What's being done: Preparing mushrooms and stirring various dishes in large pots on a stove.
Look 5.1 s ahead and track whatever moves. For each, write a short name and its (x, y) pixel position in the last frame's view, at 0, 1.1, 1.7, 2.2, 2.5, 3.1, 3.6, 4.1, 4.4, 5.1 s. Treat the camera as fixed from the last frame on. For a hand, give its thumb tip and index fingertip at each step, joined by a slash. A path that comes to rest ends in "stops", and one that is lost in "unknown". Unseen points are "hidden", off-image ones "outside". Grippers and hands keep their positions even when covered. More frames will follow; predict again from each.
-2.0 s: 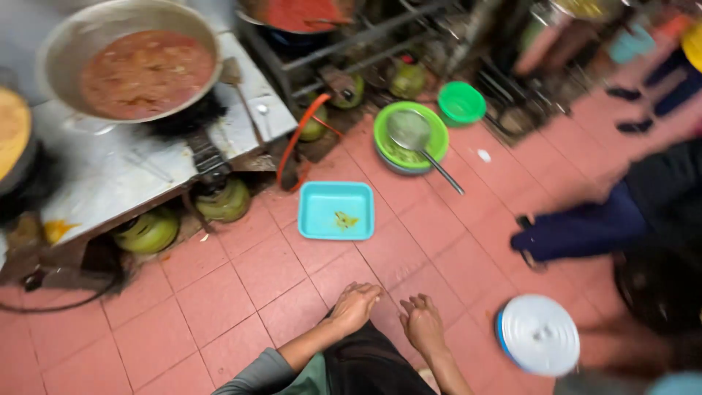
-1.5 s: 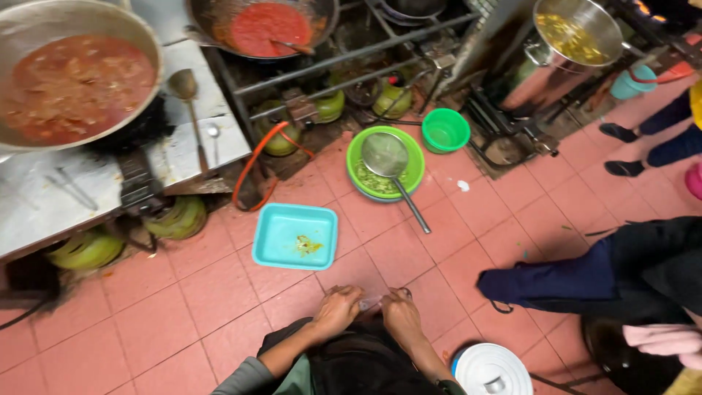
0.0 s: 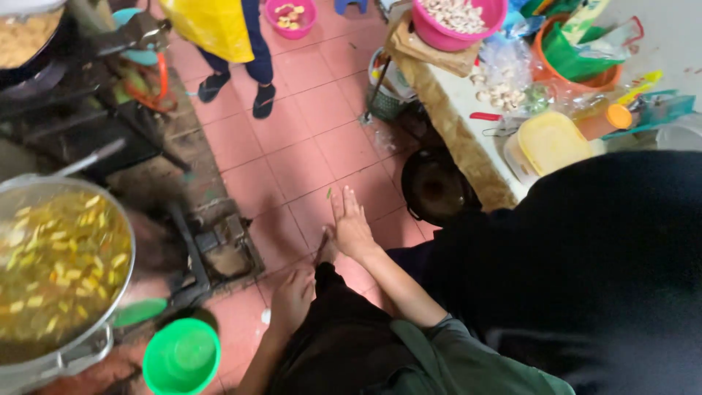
red-handled knife: (496, 117) (496, 117) (511, 127) (535, 97) outside outside outside (475, 0) outside (479, 28)
white button mushroom: hidden (482, 67) (480, 97) (500, 77) (493, 6) (460, 7) outside outside outside hidden
left hand: (308, 283)/(307, 272) (402, 5)/(405, 2) (481, 96)/(484, 97) (502, 68)/(509, 69) outside (463, 1)/outside outside outside outside outside
right hand: (326, 234)/(333, 196) (472, 85)/(479, 85) (491, 111)/(511, 123) (525, 81)/(536, 89) outside outside outside (472, 3)/outside outside (485, 19)/(485, 24)

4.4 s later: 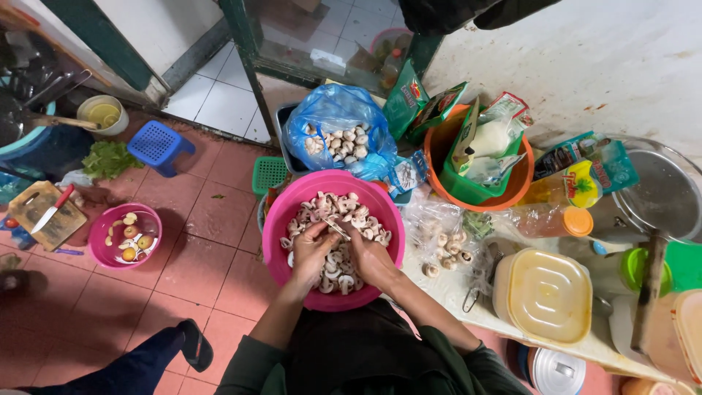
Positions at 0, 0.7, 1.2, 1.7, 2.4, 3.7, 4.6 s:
red-handled knife: (342, 232) (387, 236) (486, 242) (385, 227) (364, 220) (349, 232) (466, 251)
white button mushroom: (465, 256) (465, 256) (466, 253) (364, 226) (356, 231) (343, 231) hidden
left hand: (337, 235)/(334, 221) (328, 240)/(323, 220) (370, 242)/(369, 220) (373, 239)/(372, 222) (361, 239)/(364, 226) (351, 238)/(348, 219) (363, 246)/(363, 228)
right hand: (353, 249)/(344, 221) (385, 248)/(387, 246) (473, 252)/(475, 251) (388, 246)/(390, 220) (371, 249)/(372, 221) (363, 249)/(361, 231) (454, 263)/(460, 257)

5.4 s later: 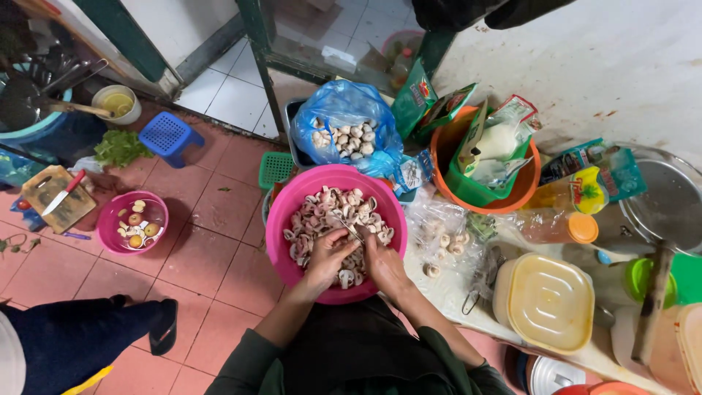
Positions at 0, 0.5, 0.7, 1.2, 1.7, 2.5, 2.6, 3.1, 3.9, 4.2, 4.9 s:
red-handled knife: (351, 229) (346, 229) (347, 230) (438, 237) (432, 236) (357, 229) (357, 226) (355, 218) (420, 235) (461, 231) (381, 222)
white button mushroom: (431, 270) (431, 270) (431, 270) (432, 257) (417, 257) (356, 239) (350, 230) (354, 233) hidden hidden hidden
white button mushroom: (456, 248) (456, 248) (456, 248) (456, 248) (456, 248) (456, 248) (456, 248) (456, 248) (456, 248) (463, 243) (365, 227)
left hand: (355, 243)/(353, 231) (346, 236)/(345, 224) (348, 239)/(349, 227) (330, 234)/(334, 233) (386, 256)/(387, 238) (356, 248)/(358, 234) (353, 242)/(353, 226) (356, 242)/(359, 229) (349, 241)/(344, 215) (358, 240)/(356, 222) (364, 235)/(366, 218)
right hand: (370, 253)/(365, 227) (359, 251)/(354, 225) (359, 246)/(360, 234) (430, 252)/(437, 253) (415, 260)/(428, 246) (366, 247)/(365, 225) (366, 245)/(370, 222) (364, 246)/(370, 231) (412, 239)/(415, 230) (453, 248)/(465, 243) (382, 247)/(384, 225)

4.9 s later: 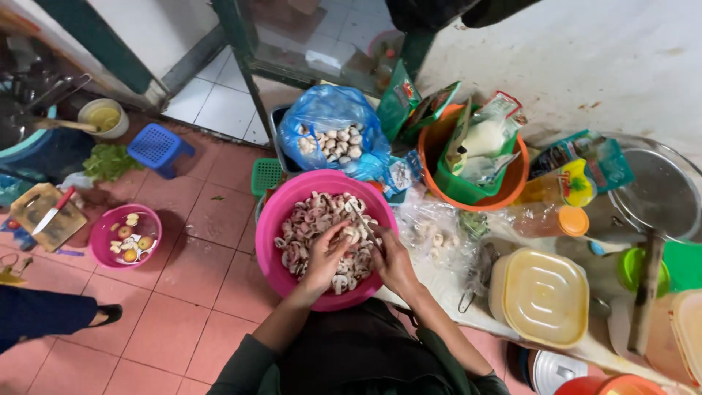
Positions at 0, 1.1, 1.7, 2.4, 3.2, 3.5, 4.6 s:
red-handled knife: (366, 227) (338, 237) (342, 233) (342, 234) (429, 254) (465, 250) (335, 238)
white button mushroom: (351, 233) (331, 234) (330, 233) (330, 241) hidden hidden hidden
white button mushroom: hidden hidden hidden hidden (438, 252) (466, 251) (334, 240)
left hand: (350, 241)/(352, 223) (336, 243)/(334, 221) (334, 241)/(330, 221) (335, 250)/(336, 232) (348, 254)/(350, 238) (330, 250)/(331, 231) (336, 249)/(336, 231)
right hand: (368, 252)/(369, 230) (348, 255)/(341, 228) (353, 249)/(353, 228) (348, 249)/(353, 229) (434, 257)/(443, 251) (455, 246)/(470, 246) (344, 253)/(340, 229)

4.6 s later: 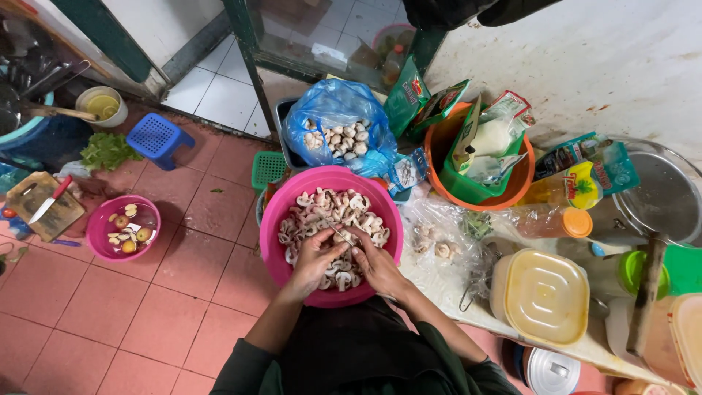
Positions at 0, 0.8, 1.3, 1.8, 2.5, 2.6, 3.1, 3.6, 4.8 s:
red-handled knife: (344, 235) (344, 235) (346, 237) (441, 243) (388, 237) (376, 231) (348, 239) stops
white button mushroom: (443, 250) (443, 250) (443, 250) (448, 250) (380, 242) (364, 234) (345, 242) (339, 234) (336, 234)
left hand: (344, 245)/(343, 227) (338, 242)/(334, 223) (344, 247)/(343, 224) (340, 243)/(341, 227) (380, 254)/(380, 234) (365, 244)/(363, 227) (349, 249)/(352, 235) (340, 243)/(338, 223) (340, 243)/(337, 225)
right hand: (353, 250)/(349, 226) (356, 245)/(352, 227) (352, 245)/(348, 228) (445, 250)/(447, 248) (379, 254)/(386, 234) (375, 258)/(382, 226) (358, 254)/(356, 237) (360, 253)/(357, 228) (358, 255)/(351, 234)

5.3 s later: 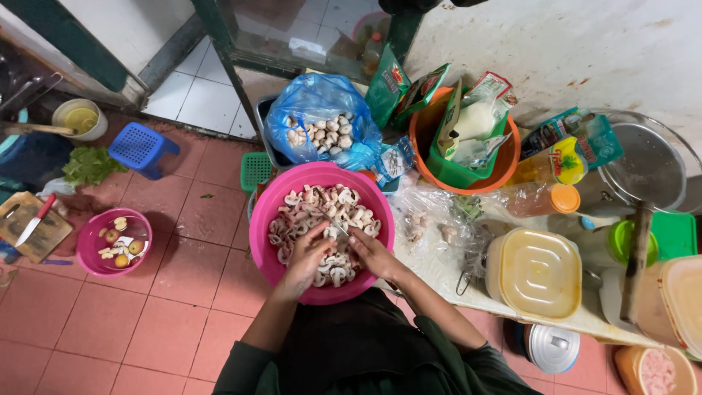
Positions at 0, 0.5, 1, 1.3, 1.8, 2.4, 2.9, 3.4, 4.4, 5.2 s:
red-handled knife: (341, 230) (449, 221) (462, 230) (453, 228) (477, 240) (418, 224) (354, 221) (343, 224) (338, 225) (365, 233)
white button mushroom: (449, 233) (449, 233) (449, 233) (456, 238) (465, 237) (417, 220) (346, 227) (337, 227) (326, 230) hidden
left hand: (333, 241)/(329, 224) (342, 239)/(342, 219) (350, 244)/(350, 226) (368, 243)/(370, 228) (451, 250)/(454, 227) (404, 236)/(404, 223) (346, 238)/(345, 227) (336, 237)/(338, 225) (328, 238)/(329, 220) (322, 242)/(319, 218)
right hand: (351, 239)/(347, 228) (448, 234)/(454, 234) (460, 233)/(462, 233) (451, 241)/(453, 238) (455, 242)/(455, 238) (420, 247)/(423, 223) (363, 248)/(356, 219) (355, 248)/(350, 215) (347, 234)/(342, 220) (360, 243)/(365, 227)

